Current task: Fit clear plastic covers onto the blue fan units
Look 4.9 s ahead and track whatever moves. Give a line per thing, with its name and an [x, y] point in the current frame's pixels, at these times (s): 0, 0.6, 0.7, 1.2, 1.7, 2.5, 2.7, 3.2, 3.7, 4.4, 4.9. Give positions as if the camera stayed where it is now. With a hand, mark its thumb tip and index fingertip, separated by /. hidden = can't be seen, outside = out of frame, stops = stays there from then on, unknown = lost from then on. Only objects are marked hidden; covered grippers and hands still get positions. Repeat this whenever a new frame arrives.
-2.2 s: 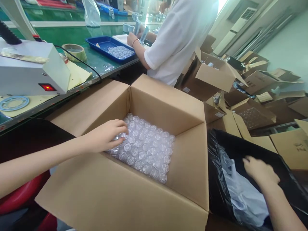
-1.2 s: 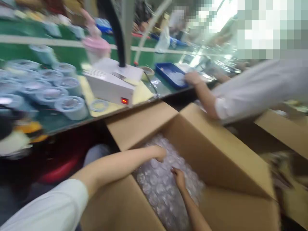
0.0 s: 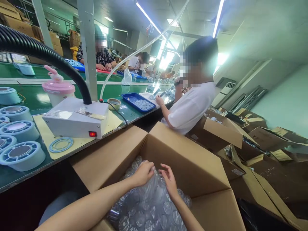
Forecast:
bunch of clear plastic sleeves: [147, 186] [143, 191] [145, 191] [150, 194] [147, 190] [145, 198] [146, 196] [149, 209] [140, 189] [151, 205] [142, 199]
left hand: [155, 171]/[153, 171] [155, 170]/[154, 171] [157, 173]/[155, 174] [158, 189]/[156, 181] [156, 172]/[153, 170] [156, 185]/[153, 183] [156, 182]/[153, 182] [153, 206]/[154, 196] [152, 178]/[150, 175] [156, 196]/[156, 194] [152, 188]/[153, 188]
right hand: [160, 173]/[159, 169] [165, 210]/[162, 204] [164, 198]/[164, 196] [159, 179]/[158, 178] unknown

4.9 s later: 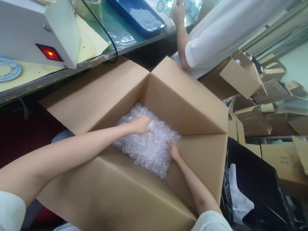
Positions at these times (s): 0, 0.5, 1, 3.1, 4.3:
bunch of clear plastic sleeves: [139, 136] [135, 132] [146, 130] [136, 135] [138, 138]
left hand: [148, 128]/[149, 128] [146, 125]/[145, 126] [160, 132]/[150, 129] [149, 126]/[146, 126] [148, 130]/[146, 129]
right hand: [164, 145]/[165, 141] [165, 132]/[165, 131] [160, 127]/[158, 127] [158, 136]/[159, 135] [167, 147]/[168, 144]

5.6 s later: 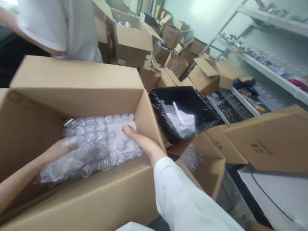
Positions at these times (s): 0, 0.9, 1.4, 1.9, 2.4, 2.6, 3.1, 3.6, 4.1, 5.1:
bunch of clear plastic sleeves: hidden [70, 165] [73, 157] [72, 161] [85, 164] [81, 164] [75, 163] [75, 165] [88, 169] [76, 162]
right hand: [116, 129]/[117, 127] [131, 155]/[131, 152] [133, 146]/[134, 143] [130, 147]/[132, 145] [105, 138]/[108, 138] [86, 145]/[88, 143] [124, 163]/[121, 158] [118, 157]/[118, 154] [99, 150]/[101, 149] [113, 164]/[114, 161]

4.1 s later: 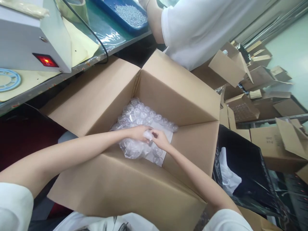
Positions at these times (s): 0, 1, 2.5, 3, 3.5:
bunch of clear plastic sleeves: [136, 144] [136, 134] [140, 134] stops
left hand: [146, 141]/[150, 135] [145, 126]/[142, 126] [147, 123]/[148, 125] [146, 123]/[146, 125] [146, 125]/[145, 127]
right hand: [148, 136]/[148, 135] [142, 152]/[142, 149] unknown

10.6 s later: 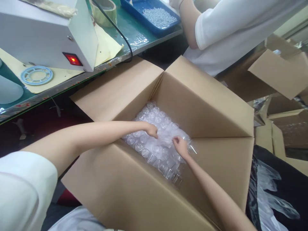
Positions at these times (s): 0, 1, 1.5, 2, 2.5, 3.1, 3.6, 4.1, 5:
bunch of clear plastic sleeves: [163, 137] [147, 147] [140, 152] [146, 151] [152, 153] [163, 141] [150, 152] [150, 157] hidden
right hand: [170, 137]/[171, 138] [141, 140]/[142, 136] [146, 132]/[146, 131] [147, 131]/[147, 130] [166, 130]/[167, 131] [168, 130]/[166, 128] [155, 131]/[157, 127] [160, 129]/[162, 128] [159, 132]/[161, 133]

